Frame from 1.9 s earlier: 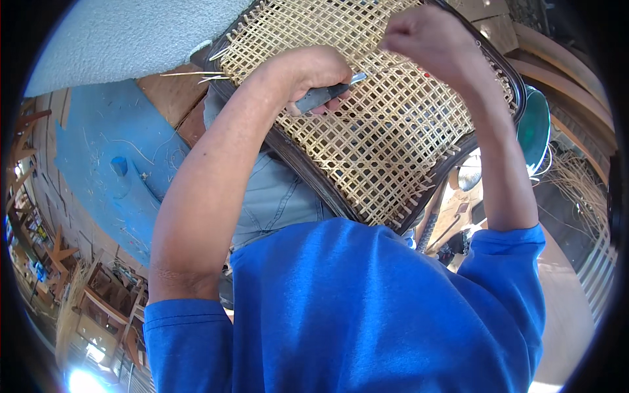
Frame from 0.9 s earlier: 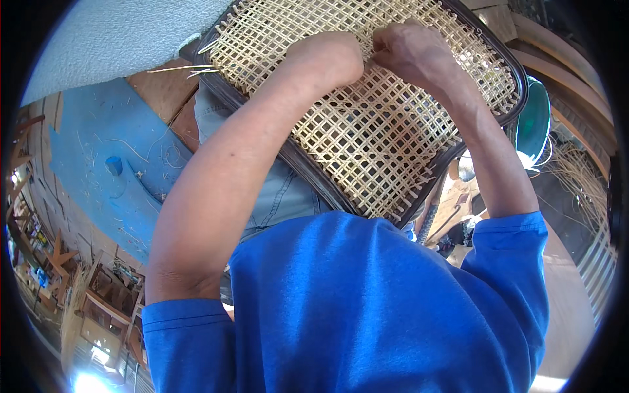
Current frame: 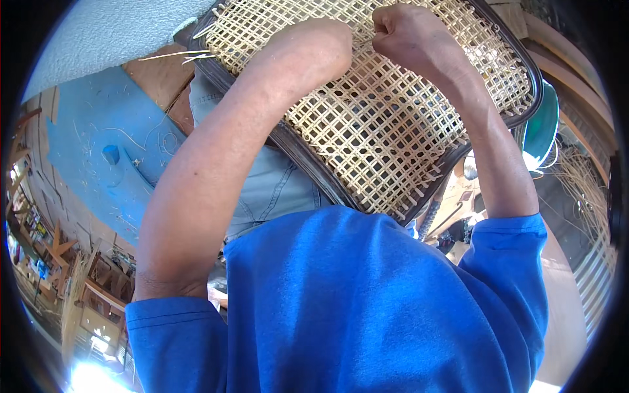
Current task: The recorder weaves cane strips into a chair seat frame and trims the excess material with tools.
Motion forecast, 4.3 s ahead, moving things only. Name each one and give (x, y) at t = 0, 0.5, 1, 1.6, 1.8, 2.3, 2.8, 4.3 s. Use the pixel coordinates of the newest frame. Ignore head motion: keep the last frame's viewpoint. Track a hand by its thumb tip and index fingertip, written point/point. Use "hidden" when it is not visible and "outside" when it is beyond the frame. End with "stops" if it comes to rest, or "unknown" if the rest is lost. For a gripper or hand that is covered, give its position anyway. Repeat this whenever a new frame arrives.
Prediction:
small knife with dark handle: hidden hidden hidden (279, 38) (324, 50) hidden hidden hidden
thin cane strip: (366, 42) (365, 41) (364, 39) (293, 37) (338, 43) (341, 44) (344, 44) (329, 51)
left hand: (331, 50)/(321, 56) (343, 59)/(333, 60) (343, 44)/(341, 41) (259, 51)/(244, 60) (310, 46)/(295, 49) (324, 64)/(324, 64) (306, 54)/(291, 66) (288, 56)/(285, 60)
right hand: (387, 34)/(386, 30) (380, 27)/(377, 25) (364, 32)/(358, 25) (301, 25)/(313, 38) (357, 30)/(362, 40) (358, 32)/(359, 33) (361, 25)/(354, 21) (331, 22)/(338, 26)

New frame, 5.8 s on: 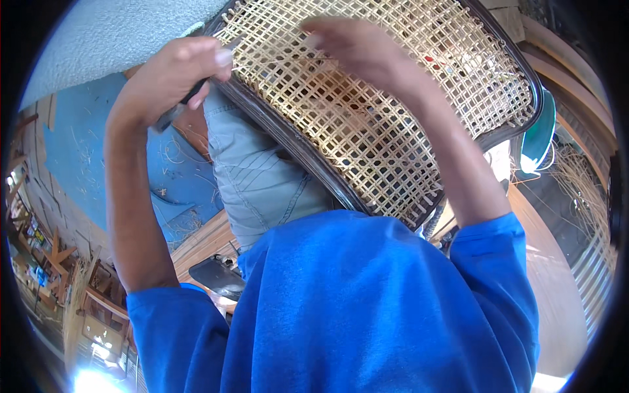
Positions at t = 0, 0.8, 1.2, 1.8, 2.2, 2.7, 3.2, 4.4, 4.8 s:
small knife with dark handle: (196, 87) hidden hidden hidden hidden (271, 175) (327, 180) (310, 140) (322, 123)
black zippered tool pouch: (216, 276) (216, 276) (216, 276) (216, 276) (216, 276) (216, 276) (223, 269) (251, 248) (262, 239)
beige rag with flat gray sheet: hidden hidden hidden hidden hidden hidden hidden (299, 205) (304, 191)
left hand: (228, 54)/(218, 77) (294, 58)/(283, 59) (303, 74)/(305, 65) (308, 65)/(297, 64) (190, 56)/(178, 61) (225, 171)/(236, 164) (242, 260)/(236, 266) (215, 218)/(201, 188) (232, 200)/(210, 168)
right hand: (303, 33)/(300, 25) (345, 42)/(357, 48) (351, 35)/(366, 36) (346, 36)/(346, 28) (338, 39)/(344, 43) (256, 182)/(249, 166) (289, 162)/(298, 162) (297, 163)/(286, 130) (311, 147)/(302, 131)

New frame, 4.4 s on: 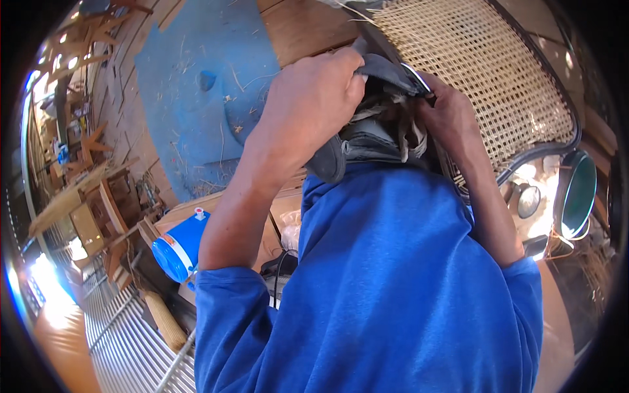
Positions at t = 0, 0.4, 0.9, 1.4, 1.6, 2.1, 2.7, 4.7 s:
small knife with dark handle: (425, 88) (433, 86) (419, 99) (425, 88) (432, 84) (441, 88) (420, 84) (453, 60)
black zippered tool pouch: (369, 113) (381, 113) (377, 110) (364, 104) (363, 103) (364, 107) (372, 104) (399, 57)
beige rag with flat gray sheet: (405, 123) (411, 116) (398, 132) (399, 135) (399, 133) (374, 133) hidden (337, 38)
left hand: (354, 79)/(352, 60) (377, 71)/(369, 51) (329, 110)/(315, 102) (377, 109)/(374, 100) (362, 151)/(364, 143) (382, 171)/(370, 160) (350, 126)/(357, 107) (351, 20)/(335, 8)
right hand: (411, 98)/(409, 78) (422, 96)/(416, 89) (410, 108)/(400, 88) (406, 100)/(402, 82) (409, 92)/(407, 75) (416, 91)/(413, 76) (404, 87)/(399, 73) (441, 73)/(435, 56)

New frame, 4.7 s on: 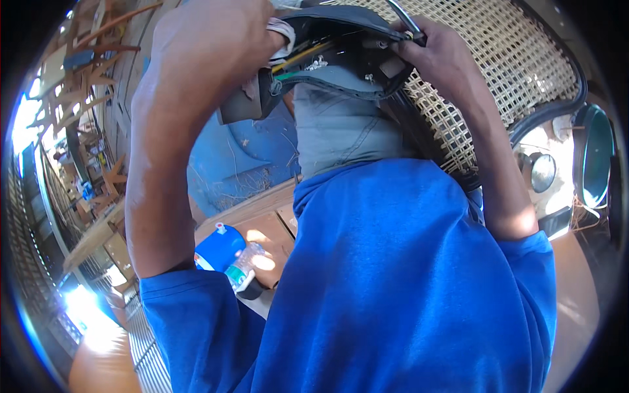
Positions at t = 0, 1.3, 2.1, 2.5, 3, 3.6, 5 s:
black zippered tool pouch: (329, 57) (354, 37) (350, 36) (348, 35) (356, 39) (350, 41) (351, 41)
beige rag with flat gray sheet: (267, 59) (292, 47) (284, 49) (298, 54) (314, 38) (307, 35) (308, 44)
left hand: (270, 38)/(258, 29) (313, 18)/(276, 38) (301, 25)/(259, 40) (308, 33)/(266, 46) (327, 21)/(288, 36) (337, 3)/(302, 18) (332, 16)/(298, 26)
right hand: (404, 51)/(397, 34) (348, 69)/(340, 69) (331, 61)/(325, 64) (364, 77)/(361, 78) (384, 66)/(384, 70) (387, 20)/(382, 28) (384, 43)/(389, 40)

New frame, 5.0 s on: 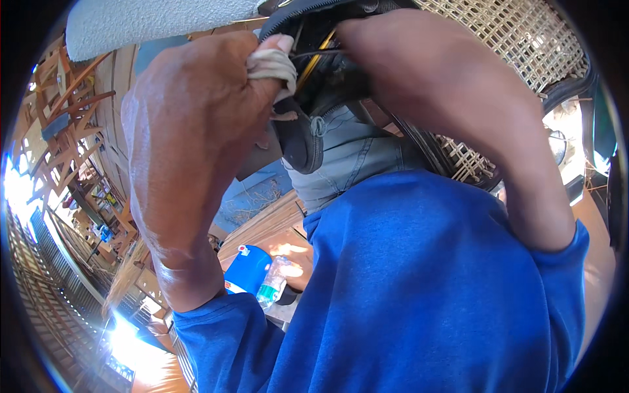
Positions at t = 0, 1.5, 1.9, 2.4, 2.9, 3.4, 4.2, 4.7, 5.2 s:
small knife with dark handle: hidden (442, 15) (425, 20) (404, 27) (384, 35) (433, 12) (365, 92) (349, 141) (350, 164)
black zippered tool pouch: (319, 69) (343, 55) (335, 58) (329, 62) (334, 58) (333, 48) (279, 127) (287, 143) (290, 136)
beige rag with flat gray sheet: (268, 88) (268, 83) (286, 86) (276, 86) (269, 105) (256, 82) (211, 216) (241, 282) (304, 191)
left hand: (285, 46)/(251, 65) (292, 28)/(274, 54) (307, 38)/(279, 57) (295, 35)/(278, 56) (297, 53)/(276, 79) (285, 25)/(269, 66) (216, 182)/(201, 199) (232, 259)/(242, 253) (284, 179)/(283, 159)
right hand: (361, 61)/(367, 50) (415, 12)/(421, 20) (334, 43)/(330, 38) (384, 29)/(377, 34) (395, 44)/(395, 36) (405, 3)/(403, 8) (337, 108)/(329, 100) (328, 157)/(320, 128) (335, 175)/(327, 137)

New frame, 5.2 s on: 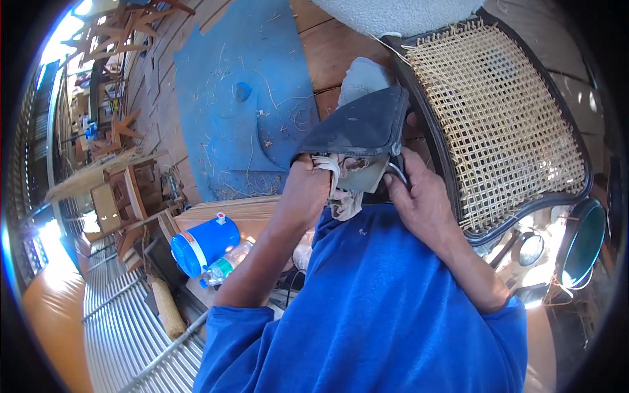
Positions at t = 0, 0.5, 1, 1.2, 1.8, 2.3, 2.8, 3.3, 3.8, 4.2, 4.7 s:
small knife with dark handle: (401, 177) (380, 188) (307, 163) (310, 177) (418, 171) (384, 186) (376, 106) (385, 105) (379, 96) (376, 97) (371, 92)
black zippered tool pouch: (356, 138) (342, 137) (289, 201) (293, 211) (257, 242) (242, 229) (242, 229) (242, 229) hidden hidden hidden
beige rag with flat gray sheet: (344, 183) (327, 164) (272, 209) hidden hidden hidden hidden hidden hidden hidden hidden
left hand: (337, 164)/(341, 151) (323, 132)/(327, 120) (278, 212)/(272, 205) (289, 226)/(286, 220) (243, 248)/(246, 254) (299, 210)/(283, 181) (385, 112)/(385, 118) (395, 94)/(394, 107) (391, 89)/(388, 98) (386, 83)/(384, 92) (383, 80)/(382, 86)
right hand: (388, 178)/(393, 151) (378, 189)/(370, 140) (298, 181)/(293, 168) (295, 190)/(297, 170) (394, 124)/(388, 134) (369, 164)/(358, 163) (444, 73)/(441, 68) (440, 63)/(435, 66) (591, 133)/(586, 119) (500, 269)/(497, 267) (467, 271)/(465, 274)

